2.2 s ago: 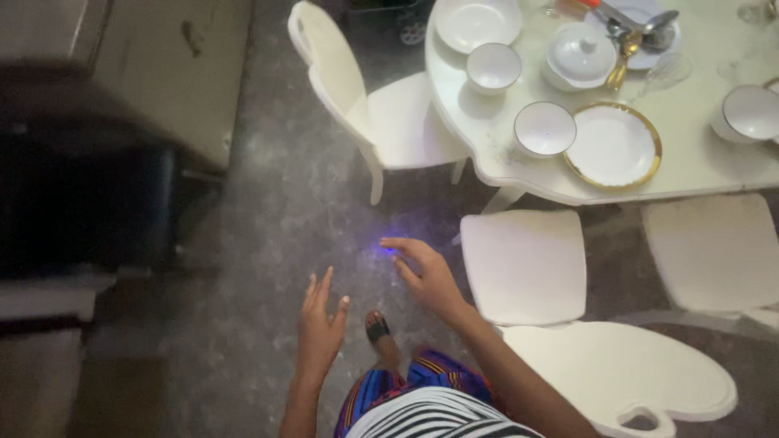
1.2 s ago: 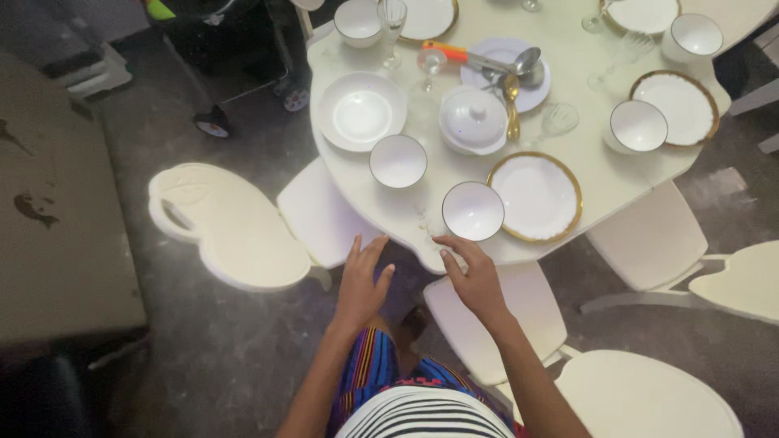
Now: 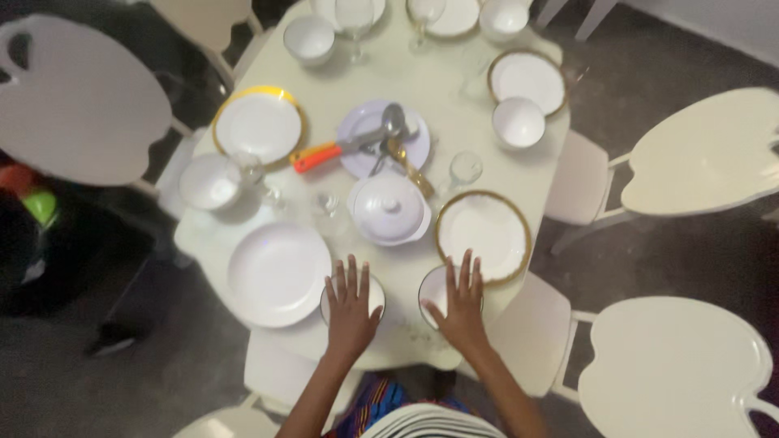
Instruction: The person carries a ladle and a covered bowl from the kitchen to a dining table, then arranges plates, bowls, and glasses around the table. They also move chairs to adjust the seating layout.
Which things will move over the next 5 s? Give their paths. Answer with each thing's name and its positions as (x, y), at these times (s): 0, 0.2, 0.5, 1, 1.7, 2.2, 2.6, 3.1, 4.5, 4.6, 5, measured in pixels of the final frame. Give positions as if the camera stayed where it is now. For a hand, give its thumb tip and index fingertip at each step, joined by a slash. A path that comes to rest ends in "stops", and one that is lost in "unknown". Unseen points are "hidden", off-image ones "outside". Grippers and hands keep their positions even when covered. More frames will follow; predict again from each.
left hand: (381, 308)/(365, 263) (407, 293)/(397, 247) (435, 324)/(449, 309) (477, 360)/(485, 359) (507, 393)/(515, 387) (412, 383)/(360, 358) (371, 402)/(298, 391) (351, 334)/(308, 307) (372, 297)/(330, 260) (372, 314)/(329, 278) (412, 353)/(367, 317)
right hand: (423, 300)/(452, 256) (417, 299)/(444, 255) (434, 309)/(441, 273) (484, 354)/(466, 333) (508, 390)/(492, 374) (531, 304)/(566, 252) (499, 300)/(527, 247) (493, 302)/(526, 252) (543, 299)/(605, 270) (550, 315)/(609, 287) (545, 325)/(579, 287)

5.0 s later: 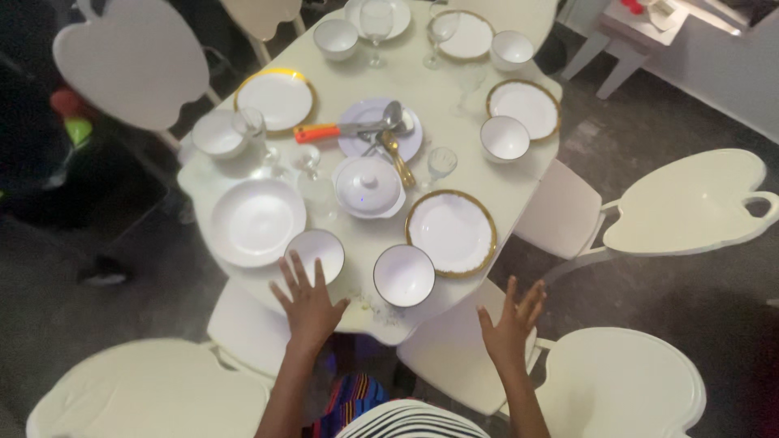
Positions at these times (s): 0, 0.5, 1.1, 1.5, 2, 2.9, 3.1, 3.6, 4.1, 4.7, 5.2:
left hand: (348, 303)/(315, 260) (356, 341)/(314, 303) (301, 366)/(254, 349) (255, 316)/(188, 298) (212, 267)/(135, 252) (316, 371)/(280, 351) (309, 378)/(295, 358) (278, 342)/(263, 325) (221, 277)/(206, 270) (215, 234)/(211, 229) (204, 233)/(206, 231)
right hand: (478, 308)/(514, 277) (447, 325)/(434, 307) (440, 299)/(462, 254) (388, 268)/(403, 233) (343, 253)/(343, 232) (476, 301)/(468, 287) (474, 306)/(465, 296) (413, 297)/(401, 288) (311, 237)/(307, 223) (301, 222)/(313, 206) (289, 213)/(296, 205)

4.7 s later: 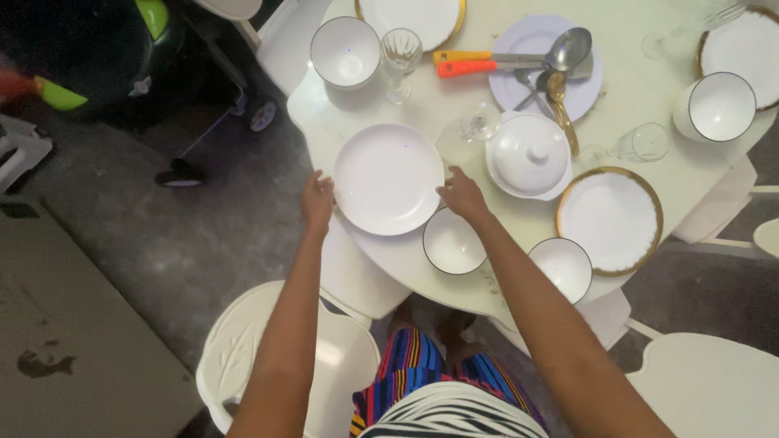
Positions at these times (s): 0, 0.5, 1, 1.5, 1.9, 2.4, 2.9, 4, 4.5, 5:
large plain white deep plate: (388, 179) (376, 172) (427, 218) (645, 271) (676, 243) (636, 218) (617, 216) stops
white bowl with dark rim: (561, 269) (561, 269) (561, 269) (561, 269) (561, 269) (561, 269) (561, 269) (561, 269) (549, 269) (528, 248)
left hand: (331, 184)/(322, 174) (323, 184)/(322, 181) (348, 211)/(344, 208) (583, 237)/(565, 232) (613, 223)/(603, 214) (578, 215)/(564, 216) (552, 218)/(548, 216) (495, 253)/(489, 233) (436, 239)/(425, 220) (432, 228)/(427, 217)
right hand: (437, 189)/(449, 168) (426, 177)/(432, 166) (490, 219)/(507, 208) (710, 290)/(716, 285) (728, 261)/(738, 258) (687, 225)/(699, 221) (664, 219)/(677, 212) (637, 270)/(656, 253) (566, 284)/(572, 271) (550, 262)/(556, 245)

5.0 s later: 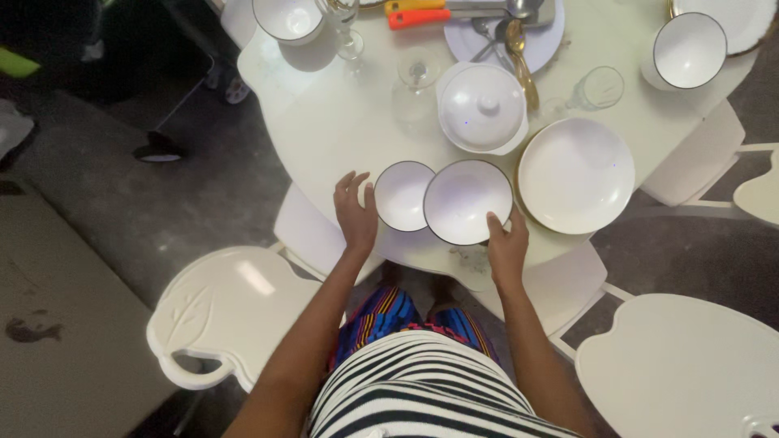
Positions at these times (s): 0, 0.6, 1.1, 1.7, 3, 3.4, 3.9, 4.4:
white bowl with dark rim: (467, 202) (411, 197) (410, 198) (410, 199) (406, 197) (406, 197) hidden hidden
left hand: (372, 184)/(368, 174) (377, 195)/(373, 183) (378, 198)/(373, 185) (379, 200)/(373, 187) (665, 353)/(686, 330) outside outside outside
right hand: (490, 216)/(499, 199) (439, 204)/(449, 186) (438, 202)/(448, 184) (436, 201)/(443, 181) (689, 381)/(719, 366) outside outside outside

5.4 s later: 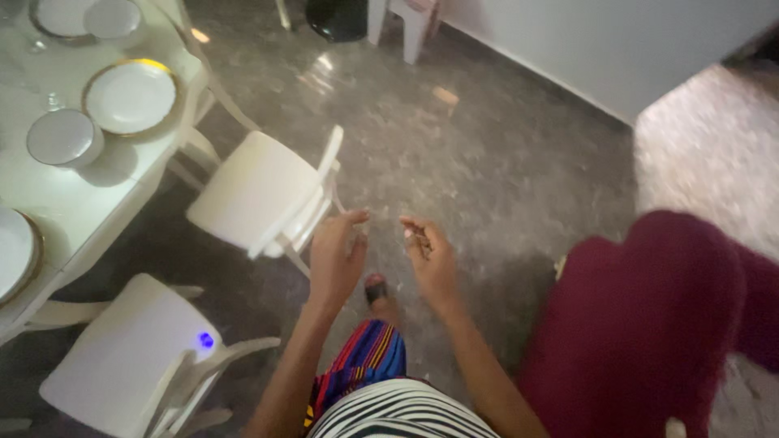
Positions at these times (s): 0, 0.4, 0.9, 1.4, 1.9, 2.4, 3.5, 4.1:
white bowl with dark rim: (113, 19) (113, 19) (113, 19) (113, 19) (113, 19) (113, 19) (119, 17) (87, 15)
left hand: (364, 235)/(364, 215) (356, 121)/(345, 96) (338, 14)/outside outside (198, 3)/(172, 7) (123, 32)/(100, 16) (108, 29)/(105, 47) (80, 26)/(71, 35)
right hand: (409, 236)/(404, 222) (374, 99)/(365, 91) outside outside outside (130, 25)/(120, 29) (110, 1)/outside outside/(72, 2)

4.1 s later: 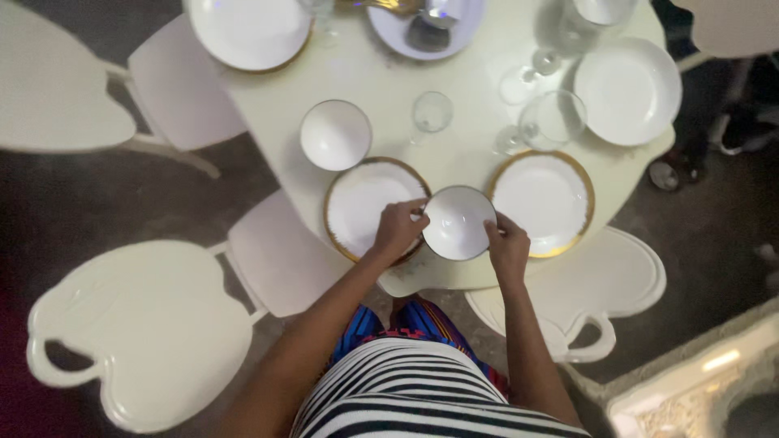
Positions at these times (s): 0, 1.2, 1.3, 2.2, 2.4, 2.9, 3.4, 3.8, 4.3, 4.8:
white bowl with dark rim: (459, 223) (343, 131) (344, 131) (341, 132) (338, 131) stops
left hand: (427, 215)/(428, 198) (305, 139)/(303, 123) (306, 138)/(303, 122) (303, 136)/(301, 123) (306, 138)/(300, 124) (309, 144)/(298, 124) (327, 150)/(325, 129) (458, 206)/(473, 200) (488, 185)/(490, 164) (485, 185)/(488, 173)
right hand: (488, 220)/(493, 212) (368, 121)/(367, 107) (368, 121)/(367, 107) (367, 123)/(367, 110) (361, 120)/(368, 106) (367, 144)/(372, 124) (387, 172)/(394, 153) (531, 229)/(546, 218) (573, 221)/(598, 219) (578, 218)/(583, 217)

